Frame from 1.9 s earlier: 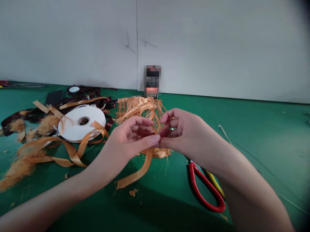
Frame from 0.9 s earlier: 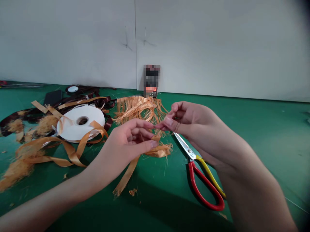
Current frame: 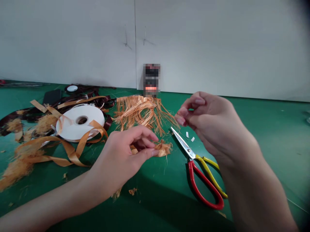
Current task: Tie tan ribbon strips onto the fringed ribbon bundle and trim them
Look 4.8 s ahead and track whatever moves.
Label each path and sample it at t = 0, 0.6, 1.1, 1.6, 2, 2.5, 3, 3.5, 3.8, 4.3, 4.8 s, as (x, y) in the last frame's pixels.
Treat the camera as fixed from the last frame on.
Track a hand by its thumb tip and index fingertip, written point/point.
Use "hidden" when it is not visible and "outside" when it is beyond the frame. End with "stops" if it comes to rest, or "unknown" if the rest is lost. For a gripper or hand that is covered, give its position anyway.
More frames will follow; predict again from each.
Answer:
tan ribbon strip: (135, 151) (135, 148) (139, 162) (116, 181) (125, 158) (97, 211) (133, 168) (137, 163) (132, 165) (145, 137) (148, 139)
left hand: (157, 148)/(156, 144) (136, 140)/(144, 146) (135, 165)/(135, 171) (120, 159)/(130, 162) (127, 164)/(133, 167) (130, 153)/(137, 153) (142, 135)/(147, 139) (139, 134)/(140, 145) (144, 135)/(146, 135) (141, 136)/(147, 140) (140, 140)/(145, 148)
right hand: (185, 120)/(200, 108) (157, 158)/(149, 160) (163, 166)/(149, 164) (179, 146)/(174, 136) (168, 146)/(167, 138) (163, 145)/(163, 140) (154, 141)/(145, 142) (155, 141)/(147, 148) (153, 140)/(150, 149) (155, 141)/(148, 143) (155, 141)/(148, 150)

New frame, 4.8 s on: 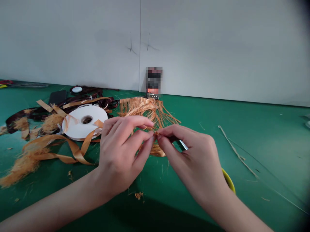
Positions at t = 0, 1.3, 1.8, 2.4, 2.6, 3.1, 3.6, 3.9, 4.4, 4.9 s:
tan ribbon strip: (155, 135) (138, 153) (139, 154) (136, 157) (136, 157) (137, 155) (153, 157) stops
left hand: (149, 136)/(154, 142) (149, 124)/(148, 130) (158, 132)/(150, 123) (159, 136)/(153, 128) (159, 135)/(152, 127) (158, 132)/(150, 126) (159, 131)/(155, 126) (158, 130)/(153, 124) (155, 128)/(149, 124) (159, 133)/(156, 128)
right hand: (162, 137)/(156, 145) (148, 140)/(155, 141) (158, 131)/(162, 127) (164, 131)/(171, 118) (165, 130)/(170, 118) (163, 130)/(169, 119) (162, 135)/(165, 124) (163, 133)/(168, 123) (164, 129)/(171, 119) (158, 136)/(165, 126)

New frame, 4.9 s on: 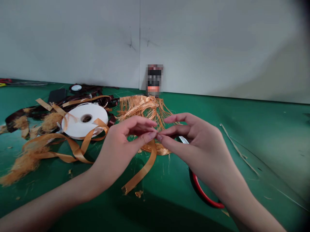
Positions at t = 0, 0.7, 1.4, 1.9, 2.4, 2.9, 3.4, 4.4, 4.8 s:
tan ribbon strip: (153, 157) (154, 158) (154, 158) (148, 158) (149, 158) (160, 161) (156, 143) (165, 160) (167, 164)
left hand: (160, 132)/(157, 127) (157, 129)/(153, 125) (160, 136)/(154, 127) (161, 138)/(153, 127) (160, 138)/(153, 129) (159, 137)/(151, 128) (166, 145)/(157, 133) (157, 129)/(150, 126) (156, 128)/(149, 126)
right hand: (159, 136)/(166, 125) (163, 138)/(181, 130) (164, 129)/(187, 123) (167, 128)/(183, 119) (166, 131)/(186, 121) (170, 121)/(181, 115) (164, 125)/(175, 119) (154, 145)/(156, 152) (160, 149)/(160, 166)

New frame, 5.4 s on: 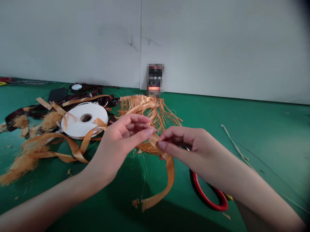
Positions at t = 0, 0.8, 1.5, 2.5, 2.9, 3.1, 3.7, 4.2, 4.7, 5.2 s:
tan ribbon strip: (170, 168) (174, 159) (166, 167) (141, 155) (135, 163) (130, 170) (135, 156) (135, 158) (137, 158) (137, 150)
left hand: (155, 127)/(150, 123) (159, 134)/(155, 137) (156, 127)/(153, 124) (160, 134)/(156, 128) (161, 139)/(155, 130) (158, 134)/(151, 126) (159, 134)/(156, 137) (158, 133)/(155, 141) (157, 132)/(152, 139) (147, 122)/(142, 115)
right hand: (157, 143)/(159, 153) (161, 146)/(163, 158) (162, 143)/(161, 152) (161, 140)/(160, 139) (160, 131)/(157, 137) (168, 125)/(161, 133) (166, 136)/(159, 142) (165, 138)/(160, 145) (175, 133)/(170, 138) (177, 144)/(179, 146)

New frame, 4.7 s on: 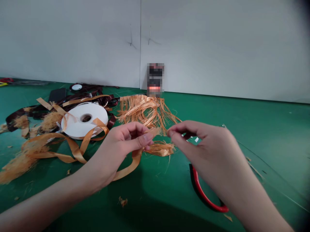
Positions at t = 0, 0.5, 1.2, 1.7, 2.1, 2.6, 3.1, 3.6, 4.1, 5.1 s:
tan ribbon strip: (136, 159) (136, 151) (132, 147) (131, 145) (135, 145) (147, 154) (151, 162) (151, 161) (149, 157) (135, 155)
scissors with red and yellow handles: (195, 169) (195, 169) (199, 162) (199, 164) (210, 159) (186, 162) (182, 164) (182, 162) (191, 158) (199, 163)
left hand: (156, 132)/(152, 140) (146, 122)/(141, 116) (135, 119)/(134, 119) (134, 119)/(131, 120) (139, 125)/(134, 126) (140, 133)/(141, 130) (142, 137)/(144, 134) (142, 137)/(145, 134) (143, 129)/(140, 131) (143, 129)/(143, 136)
right hand: (175, 133)/(170, 139) (177, 144)/(180, 147) (213, 174)/(206, 166) (210, 179)/(208, 171) (200, 173)/(213, 164) (177, 179)/(192, 163) (174, 183)/(190, 175) (181, 174)/(191, 175) (189, 166)/(187, 172) (175, 138)/(176, 141)

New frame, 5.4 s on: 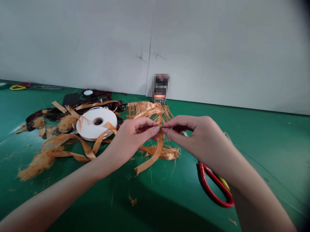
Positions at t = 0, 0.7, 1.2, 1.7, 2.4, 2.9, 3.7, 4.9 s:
tan ribbon strip: (158, 150) (173, 147) (170, 148) (166, 148) (171, 150) (178, 158) (170, 151) (165, 152)
left hand: (162, 127)/(161, 134) (166, 123)/(166, 128) (170, 131)/(164, 130) (173, 136)/(166, 132) (171, 130)/(167, 129) (172, 131)/(168, 135) (171, 130)/(166, 127) (175, 136)/(169, 131)
right hand: (165, 130)/(163, 135) (174, 126)/(173, 132) (177, 124)/(178, 130) (173, 130)/(176, 115) (173, 131)/(174, 119) (173, 138)/(175, 122) (175, 131)/(180, 126) (181, 130)/(181, 133)

